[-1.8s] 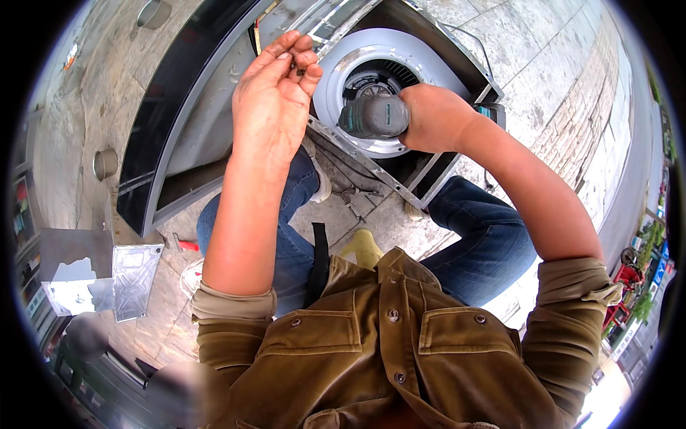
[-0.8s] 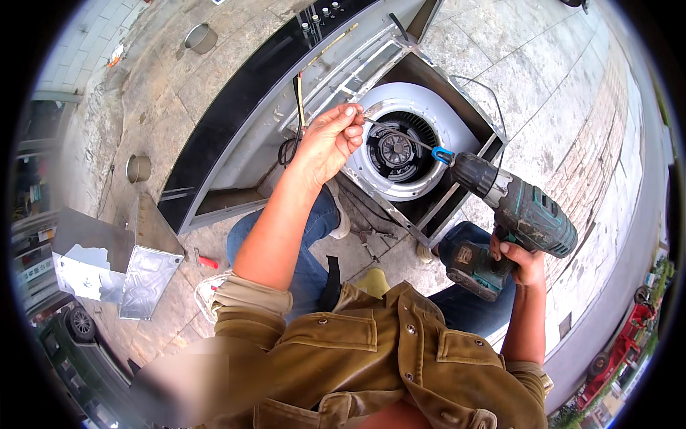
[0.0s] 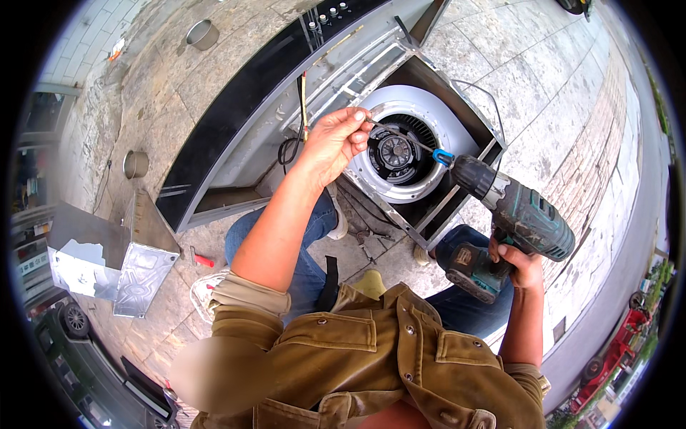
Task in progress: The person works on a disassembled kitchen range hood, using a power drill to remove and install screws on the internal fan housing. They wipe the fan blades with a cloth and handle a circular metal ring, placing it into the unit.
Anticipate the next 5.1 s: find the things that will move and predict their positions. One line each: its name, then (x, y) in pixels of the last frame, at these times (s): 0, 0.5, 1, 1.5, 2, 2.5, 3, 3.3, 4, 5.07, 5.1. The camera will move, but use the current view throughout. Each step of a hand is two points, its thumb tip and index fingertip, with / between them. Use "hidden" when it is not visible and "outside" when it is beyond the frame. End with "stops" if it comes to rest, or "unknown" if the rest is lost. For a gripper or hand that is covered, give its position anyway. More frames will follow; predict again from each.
teal and black cordless drill: (523, 214) (521, 186) (450, 113) (442, 103) (412, 79) (396, 68) (391, 80) (484, 139) (546, 234) (527, 157) (522, 151)
handful of small dark screws: hidden hidden hidden hidden hidden hidden (319, 118) (336, 125) hidden hidden hidden
left hand: (362, 112)/(369, 117) (323, 95)/(341, 100) (315, 94)/(336, 94) unknown
right hand: (502, 249)/(501, 222) (501, 220)/(502, 202) (452, 144)/(452, 133) (447, 131)/(449, 126) (428, 104)/(432, 99) (416, 91)/(420, 86) (418, 103)/(421, 93) (477, 172)/(478, 157) (520, 267)/(521, 238) (519, 187)/(521, 178) (515, 181)/(517, 172)

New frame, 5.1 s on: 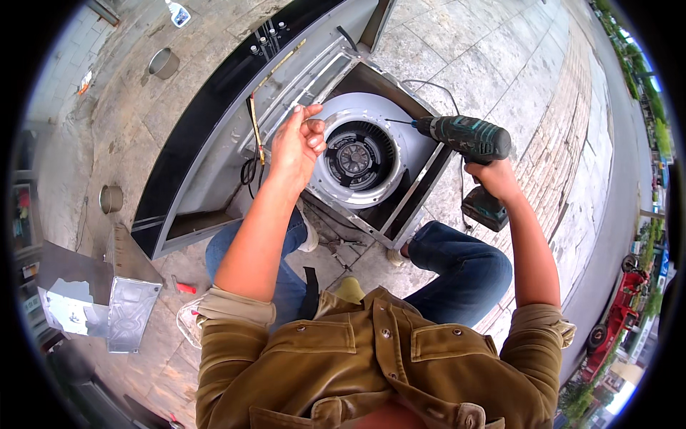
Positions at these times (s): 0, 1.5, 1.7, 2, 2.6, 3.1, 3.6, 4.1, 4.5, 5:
teal and black cordless drill: (473, 138) (413, 81) (412, 82) (413, 88) (490, 151) (540, 205) (463, 181) (197, 349) (189, 286) (193, 286)
left hand: (297, 107)/(319, 110) (304, 116)/(322, 118) (303, 116)/(322, 118) (304, 116)/(322, 118) (196, 238)/(210, 234) (241, 276)/(244, 270) (172, 319)/(189, 282) (192, 291)/(204, 285) (182, 262)/(191, 256) (213, 283)/(216, 279)
right hand: (469, 168)/(471, 159) (428, 105)/(431, 103) (425, 106)/(429, 104) (429, 109)/(434, 105) (482, 188)/(484, 184) (493, 266)/(494, 237) (387, 276)/(375, 250) (277, 262)/(256, 211) (463, 228)/(468, 203) (414, 247)/(418, 224)

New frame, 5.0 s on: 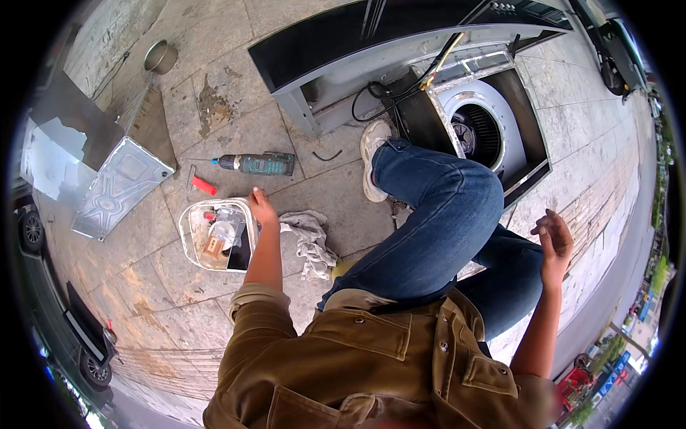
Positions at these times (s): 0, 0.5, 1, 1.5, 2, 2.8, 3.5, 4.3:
white cleaning cloth: (310, 241) (320, 233) (326, 205) (318, 199) (292, 202) (303, 260) stops
left hand: (256, 188)/(256, 187) (303, 223)/(304, 224) (307, 248)/(328, 203) (365, 321)/(354, 243) (284, 241)/(301, 224) (522, 201)/(536, 182) (507, 174)/(514, 162) (221, 402)/(203, 380)
right hand: (543, 228)/(548, 212) (413, 228)/(404, 203) (344, 245)/(329, 221) (350, 256)/(353, 233) (343, 334)/(308, 290) (568, 193)/(563, 179) (531, 177)/(535, 168) (589, 303)/(586, 297)

